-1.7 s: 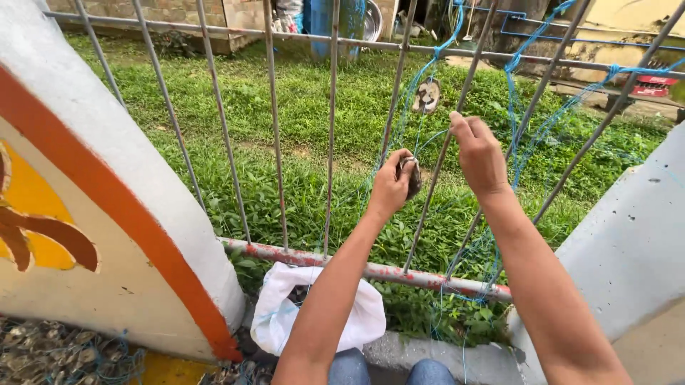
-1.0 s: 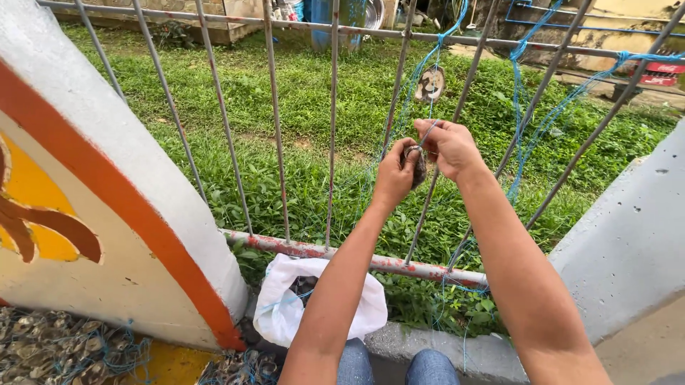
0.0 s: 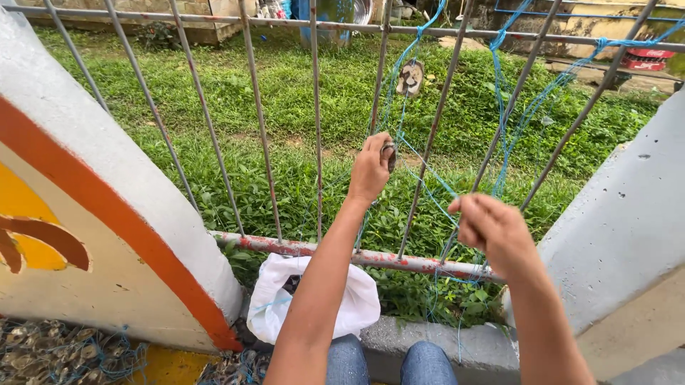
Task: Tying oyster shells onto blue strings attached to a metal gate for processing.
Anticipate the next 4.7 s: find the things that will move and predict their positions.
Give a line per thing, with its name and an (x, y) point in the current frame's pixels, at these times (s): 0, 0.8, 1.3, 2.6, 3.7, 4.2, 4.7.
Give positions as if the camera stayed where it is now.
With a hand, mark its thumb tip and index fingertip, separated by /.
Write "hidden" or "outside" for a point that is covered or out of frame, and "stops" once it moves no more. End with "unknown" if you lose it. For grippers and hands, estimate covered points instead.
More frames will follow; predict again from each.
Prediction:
brown-grey oyster shell: (390, 157) (402, 164) (402, 163) (394, 174) stops
blue string: (426, 173) (403, 245) (402, 245) (423, 250) (380, 268) (415, 259) (396, 263)
left hand: (390, 147)/(389, 137) (398, 154)/(399, 142) (395, 155)/(401, 145) (399, 252)/(401, 248) (371, 333)/(382, 342) (306, 316)/(305, 313) (304, 311)/(304, 312)
right hand: (468, 203)/(454, 212) (402, 349)/(401, 335) (403, 354)/(401, 342) (419, 338)/(408, 332) outside outside outside

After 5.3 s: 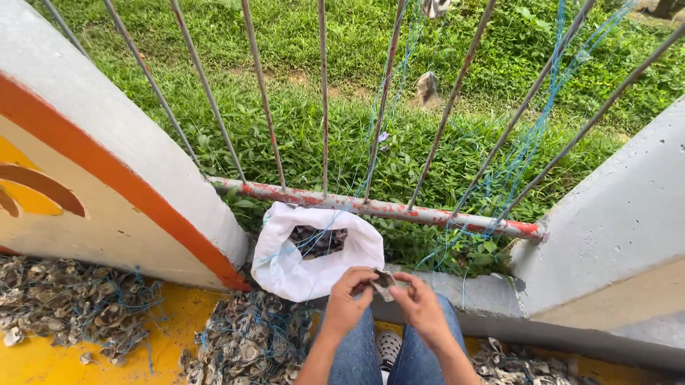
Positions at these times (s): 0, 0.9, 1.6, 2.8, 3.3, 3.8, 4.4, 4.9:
small pale oyster shell: (383, 283) (377, 278) (392, 294) (399, 296) (399, 310) (398, 314) (396, 313) (398, 304)
blue string: (439, 230) (439, 230) (504, 273) (461, 224) (448, 228) (444, 231) (452, 237) (429, 227)
left hand: (369, 287)/(373, 274) (382, 282)/(374, 264) (376, 288)/(400, 271) (390, 302)/(401, 277) (403, 323)/(400, 298) (404, 313)/(399, 304) (404, 312)/(401, 305) (405, 306)/(404, 296)
right hand: (401, 290)/(399, 280) (398, 303)/(407, 280) (437, 292)/(436, 281) (419, 290)/(415, 286) (416, 297)/(404, 296) (412, 299)/(400, 299) (410, 301)/(411, 312) (415, 314)/(412, 308)

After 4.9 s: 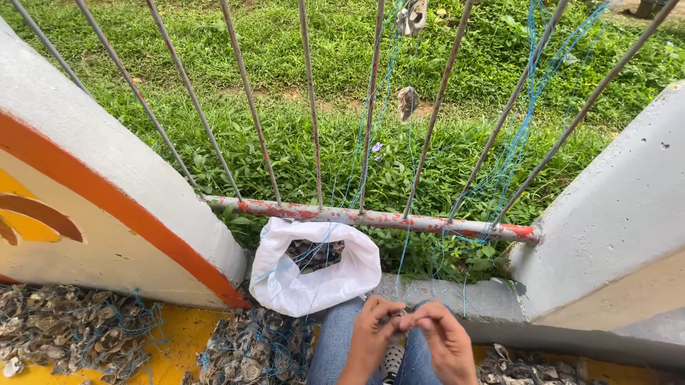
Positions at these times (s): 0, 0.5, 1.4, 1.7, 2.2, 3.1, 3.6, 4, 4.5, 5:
small pale oyster shell: (397, 319) (406, 297) (415, 286) (413, 289) (410, 284) (411, 228) (413, 226) (412, 221) (407, 215) (407, 214)
blue string: (406, 241) (411, 221) (417, 225) (415, 225) (413, 222) (415, 256) (416, 256) (418, 256) (418, 256) (423, 254)
left hand: (404, 320)/(402, 311) (403, 293)/(410, 285) (409, 288)/(422, 274) (408, 286)/(420, 276) (406, 282)/(417, 271) (404, 227)/(416, 213) (407, 225)/(417, 214) (409, 227)/(421, 215) (403, 218)/(411, 201) (403, 214)/(411, 201)
right hand: (414, 328)/(411, 322) (417, 315)/(420, 302) (415, 330)/(408, 328) (434, 325)/(428, 324) (471, 299)/(519, 278) (428, 312)/(424, 309) (429, 321)/(422, 316) (428, 324)/(419, 318) (432, 324)/(420, 319) (446, 319)/(432, 309)

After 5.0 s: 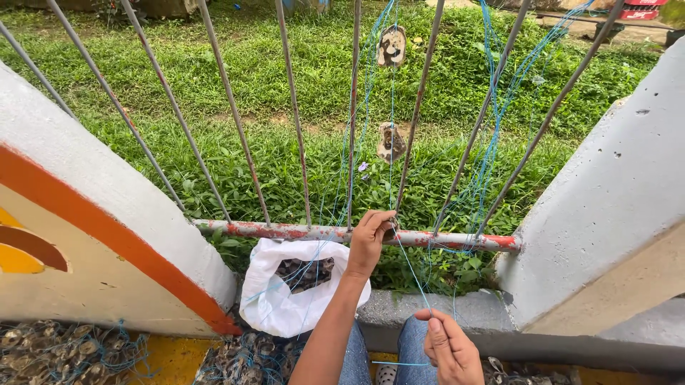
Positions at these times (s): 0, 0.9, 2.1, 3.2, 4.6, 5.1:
small pale oyster shell: (391, 225) (388, 227) (388, 227) (378, 219) stops
blue string: (409, 262) (419, 259) (418, 243) (388, 196) (390, 188) (386, 220)
left hand: (388, 224)/(394, 211) (385, 221)/(394, 208) (387, 221)/(391, 216) (378, 212)/(381, 211) stops
right hand: (433, 323)/(419, 315) (449, 305)/(430, 295) (433, 268)/(428, 261) (387, 198)/(386, 191) (380, 190)/(380, 194) (394, 232)/(392, 229)

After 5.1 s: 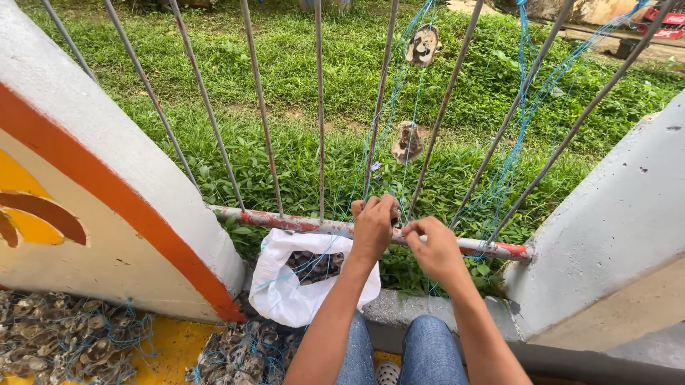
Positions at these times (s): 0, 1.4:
small pale oyster shell: (394, 214) (409, 229)
blue string: (404, 219) (402, 269)
left hand: (395, 209)/(395, 207) (402, 230)/(415, 220)
right hand: (411, 232)/(409, 229) (399, 327)/(397, 314)

